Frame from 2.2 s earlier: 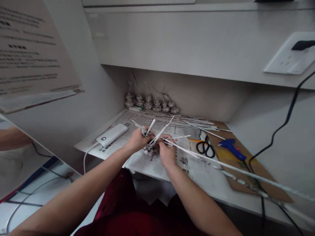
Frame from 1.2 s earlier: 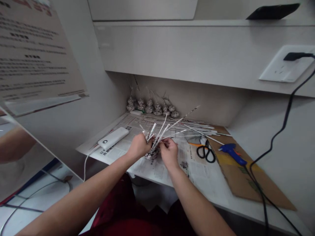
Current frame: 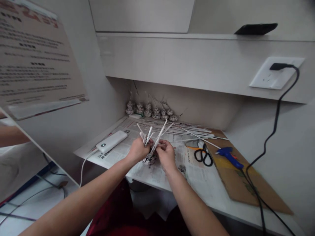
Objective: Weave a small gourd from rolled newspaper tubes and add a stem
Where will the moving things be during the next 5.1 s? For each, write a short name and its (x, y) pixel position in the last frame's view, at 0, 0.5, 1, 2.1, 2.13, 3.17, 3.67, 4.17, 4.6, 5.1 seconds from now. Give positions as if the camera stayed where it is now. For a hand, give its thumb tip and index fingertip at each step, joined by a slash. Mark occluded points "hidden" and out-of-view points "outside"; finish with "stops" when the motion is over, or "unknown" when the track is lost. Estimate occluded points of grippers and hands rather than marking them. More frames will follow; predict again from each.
left hand: (150, 144)/(152, 145) (150, 145)/(152, 145) (150, 149)/(154, 147) (151, 142)/(150, 143) (152, 142)/(150, 143) (152, 149)/(154, 144) (157, 152)/(154, 144) (155, 143)/(157, 143) (155, 145)/(154, 142) unknown
right hand: (155, 146)/(158, 142) (155, 145)/(156, 144) (156, 146)/(157, 145) (155, 149)/(156, 149) (155, 149)/(157, 149) (157, 148)/(156, 146) (158, 142)/(157, 142) stops

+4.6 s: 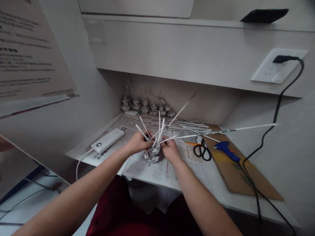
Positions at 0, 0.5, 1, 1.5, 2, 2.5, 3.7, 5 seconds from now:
partly woven newspaper gourd with protruding tubes: (153, 153) (152, 153) (153, 154) (148, 153) (150, 153) (149, 155) (149, 155) (151, 159)

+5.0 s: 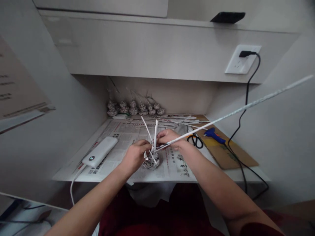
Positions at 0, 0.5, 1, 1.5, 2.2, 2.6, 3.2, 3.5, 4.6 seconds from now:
left hand: (147, 151)/(155, 151) (149, 151)/(156, 152) (153, 150)/(149, 141) (150, 149)/(149, 149) (151, 152)/(151, 153) (151, 152)/(151, 153) (149, 149)/(152, 150) (149, 147)/(151, 147) (150, 148)/(154, 148)
right hand: (155, 144)/(155, 142) (151, 144)/(153, 143) (155, 146)/(153, 147) (158, 152)/(157, 151) (158, 151)/(157, 150) (157, 149)/(158, 150) (158, 149)/(157, 150) (158, 147)/(159, 151) (158, 144)/(158, 146)

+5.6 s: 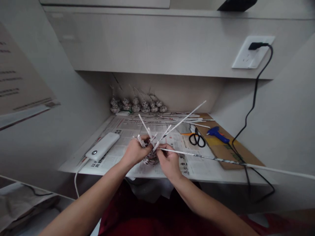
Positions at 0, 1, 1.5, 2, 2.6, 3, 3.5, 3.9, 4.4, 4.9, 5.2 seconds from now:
left hand: (152, 145)/(155, 141) (148, 145)/(150, 145) (151, 146)/(155, 146) (150, 147)/(156, 148) (153, 146)/(154, 145) (151, 144)/(153, 143) (150, 145)/(153, 144) (151, 144)/(154, 143) (152, 146)/(155, 145) (150, 147)/(155, 146) (154, 147)/(157, 149)
right hand: (157, 148)/(157, 149) (156, 147)/(157, 147) (156, 148)/(156, 147) (155, 149)/(156, 148) (159, 144)/(158, 145) (158, 146)/(160, 150) (156, 144)/(154, 141) (159, 140)/(161, 143) (161, 138)/(161, 141) (159, 144)/(160, 145) (160, 143)/(161, 144)

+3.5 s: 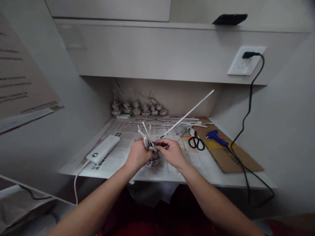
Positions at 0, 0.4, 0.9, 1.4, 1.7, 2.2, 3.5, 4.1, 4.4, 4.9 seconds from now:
right hand: (156, 146)/(154, 144) (159, 143)/(161, 146) (161, 140)/(161, 143) (159, 147)/(160, 148) (160, 146)/(161, 146) (159, 144)/(158, 144) (158, 149)/(160, 151) stops

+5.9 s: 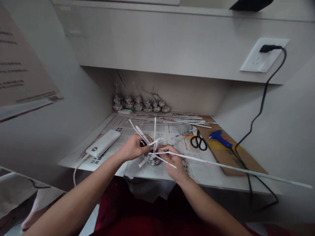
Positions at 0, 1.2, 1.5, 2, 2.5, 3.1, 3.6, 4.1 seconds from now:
left hand: (153, 148)/(154, 146) (152, 148)/(154, 147) (152, 148)/(155, 148) (148, 149)/(155, 150) (152, 147)/(153, 147) (152, 147)/(154, 147) (152, 147)/(157, 145) (152, 150)/(159, 152)
right hand: (159, 152)/(159, 152) (157, 151)/(158, 150) (158, 149)/(158, 150) (158, 150)/(161, 151) (159, 147)/(159, 147) (161, 150)/(162, 149) (159, 144)/(159, 145) (160, 146)/(159, 145)

